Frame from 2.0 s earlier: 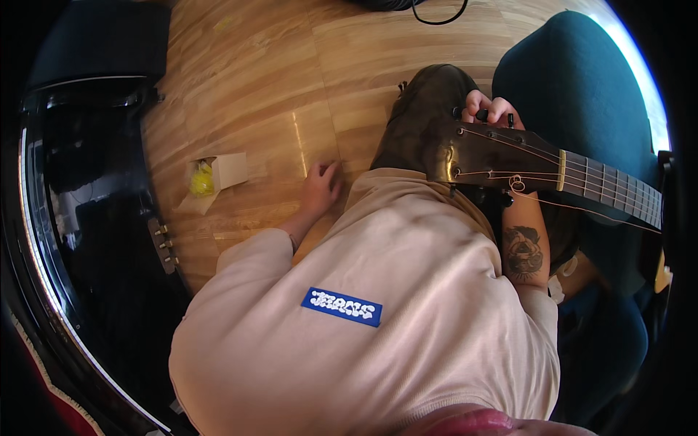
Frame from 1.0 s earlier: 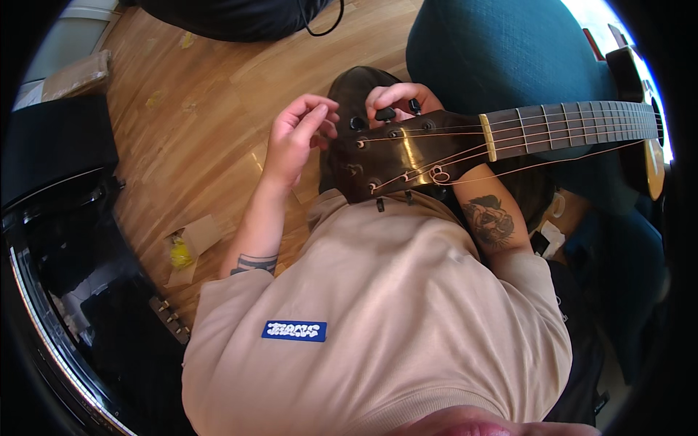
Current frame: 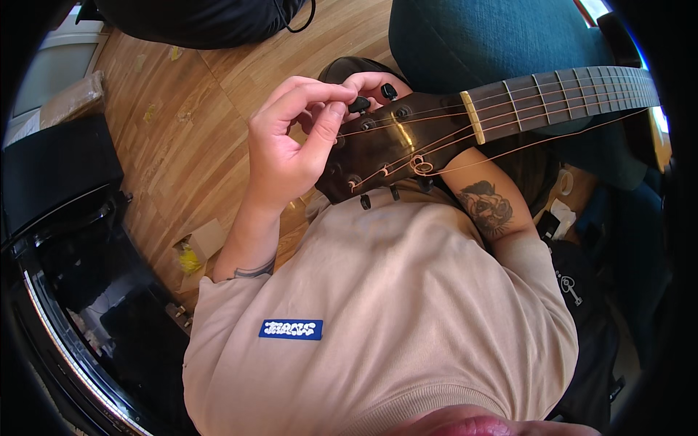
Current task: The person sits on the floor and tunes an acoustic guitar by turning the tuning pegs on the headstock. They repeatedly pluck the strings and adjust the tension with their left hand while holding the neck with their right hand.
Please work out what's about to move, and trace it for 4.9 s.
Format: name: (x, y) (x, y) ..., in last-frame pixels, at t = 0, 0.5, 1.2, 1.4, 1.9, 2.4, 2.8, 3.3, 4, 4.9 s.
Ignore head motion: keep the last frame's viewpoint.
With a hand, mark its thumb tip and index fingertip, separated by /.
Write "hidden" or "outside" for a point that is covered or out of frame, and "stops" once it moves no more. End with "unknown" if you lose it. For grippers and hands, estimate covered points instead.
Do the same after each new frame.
acoustic guitar: (521, 105) (522, 105) (517, 102) (518, 102) (509, 102) (508, 104) (507, 105) (503, 103) (503, 85) (500, 91)
left hand: (338, 106)/(347, 96) (343, 102)/(355, 91) (349, 118)/(361, 108) (348, 119)/(360, 109) (344, 101)/(343, 98) (344, 109)/(340, 99) (348, 112)/(337, 102) (346, 108)/(347, 103) (337, 91)/(346, 88) (349, 94)/(361, 95)
right hand: (374, 103)/(343, 102) (371, 101)/(349, 100) (371, 107)/(351, 105) (364, 101)/(349, 106) (351, 104)/(347, 108) (356, 106)/(333, 105) (359, 114)/(354, 113) (361, 108)/(361, 107) (377, 94)/(361, 68) (364, 108)/(352, 78)

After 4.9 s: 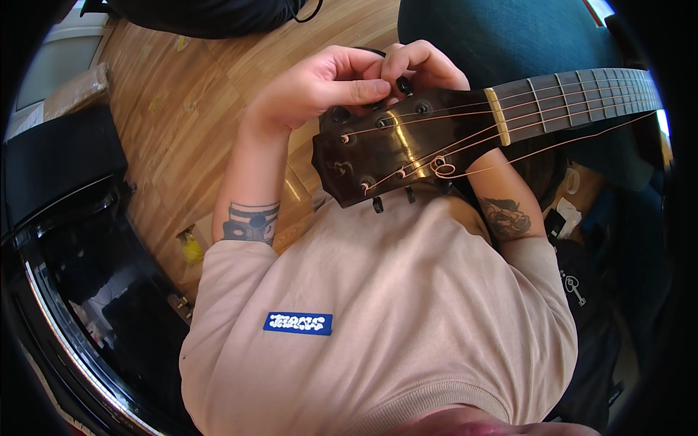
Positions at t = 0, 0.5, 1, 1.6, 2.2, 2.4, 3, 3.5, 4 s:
left hand: (385, 92)/(393, 93) (358, 104)/(368, 88) (368, 107)/(375, 104) (368, 107)/(373, 106) (362, 100)/(371, 80) (379, 99)/(379, 83) (374, 94)/(369, 96) (375, 84)/(384, 82) (387, 84)/(392, 77)
right hand: (401, 109)/(388, 76) (403, 141)/(381, 94) (465, 199)/(410, 106) (474, 193)/(431, 109) (467, 182)/(434, 94) (466, 183)/(433, 96) (467, 178)/(437, 93) (464, 178)/(432, 90) (462, 177)/(430, 86)

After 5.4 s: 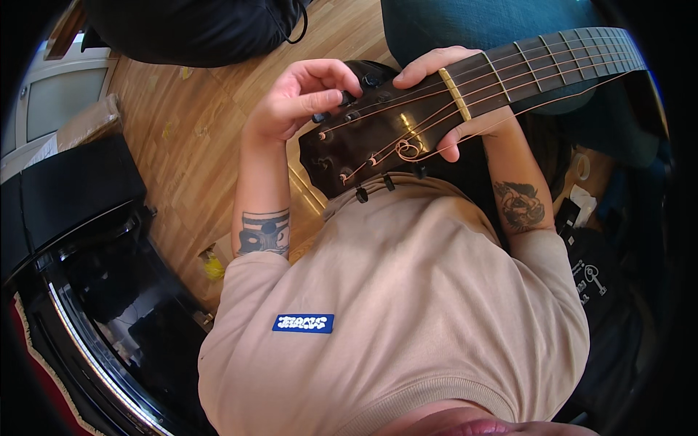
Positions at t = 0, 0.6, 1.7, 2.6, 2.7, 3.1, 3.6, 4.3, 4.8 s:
left hand: (349, 91)/(356, 89) (343, 94)/(339, 85) (347, 98)/(337, 81) (362, 88)/(363, 85) (348, 86)/(353, 85) (364, 87)/(350, 97) (359, 91)/(360, 85) (360, 92)/(341, 97) (361, 96)/(367, 85)

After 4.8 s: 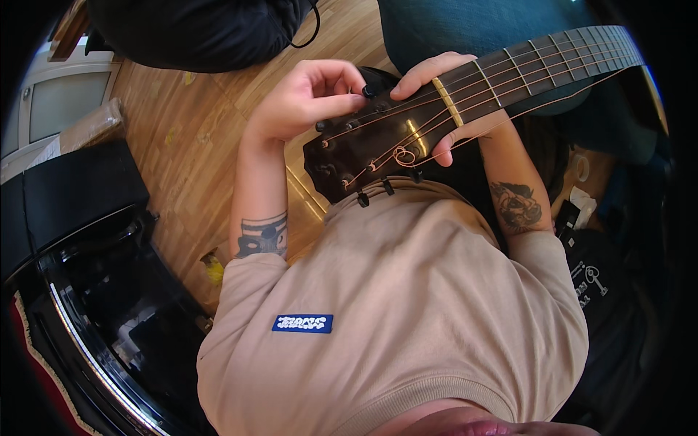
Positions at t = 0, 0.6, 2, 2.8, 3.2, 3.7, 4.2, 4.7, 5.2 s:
left hand: (358, 102)/(363, 91) (351, 83)/(351, 90) (358, 89)/(362, 82) (339, 93)/(345, 82) (345, 94)/(353, 87) (356, 87)/(355, 96) (357, 93)/(356, 87) (357, 97)/(344, 104) (356, 98)/(355, 93)
right hand: (444, 168)/(397, 90) (437, 160)/(392, 78) (432, 157)/(392, 75) (433, 155)/(389, 73) (431, 152)/(389, 72) (438, 156)/(392, 75) (438, 157)/(392, 76) (439, 163)/(393, 86) (432, 159)/(389, 85)

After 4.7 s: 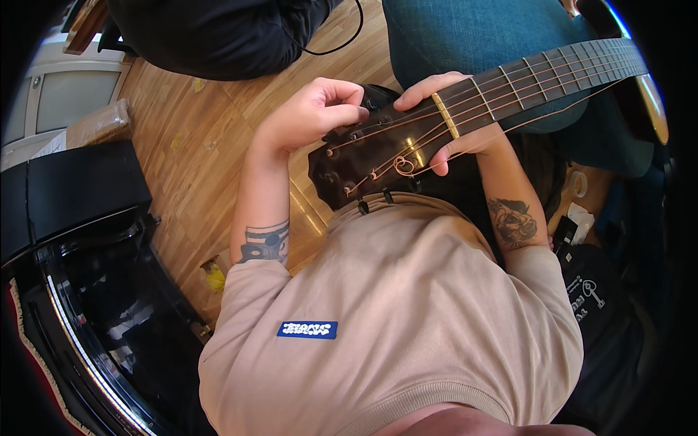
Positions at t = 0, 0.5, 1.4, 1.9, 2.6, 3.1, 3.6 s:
left hand: (364, 114)/(353, 120) (364, 115)/(364, 110) (355, 115)/(352, 107) (350, 117)/(355, 114) (355, 119)/(355, 122) (348, 117)/(353, 101) (351, 113)/(352, 113)
right hand: (440, 179)/(400, 105) (434, 175)/(395, 104) (428, 169)/(393, 101) (426, 170)/(389, 103) (427, 175)/(392, 112) (424, 171)/(389, 101) (424, 170)/(390, 104)

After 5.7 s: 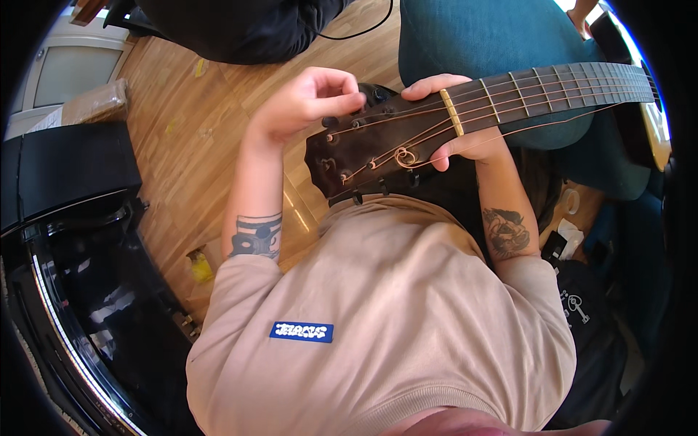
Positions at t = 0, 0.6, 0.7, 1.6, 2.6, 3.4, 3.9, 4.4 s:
left hand: (366, 102)/(356, 111) (380, 105)/(385, 83) (371, 103)/(375, 83) (374, 105)/(368, 112) (356, 109)/(352, 114) (372, 108)/(369, 108) (364, 103)/(348, 120) (346, 115)/(346, 107)
right hand: (441, 171)/(406, 91) (442, 173)/(406, 90) (440, 173)/(408, 89) (439, 175)/(406, 97) (428, 173)/(396, 99) (428, 177)/(398, 110) (425, 168)/(395, 99) (414, 168)/(389, 99)

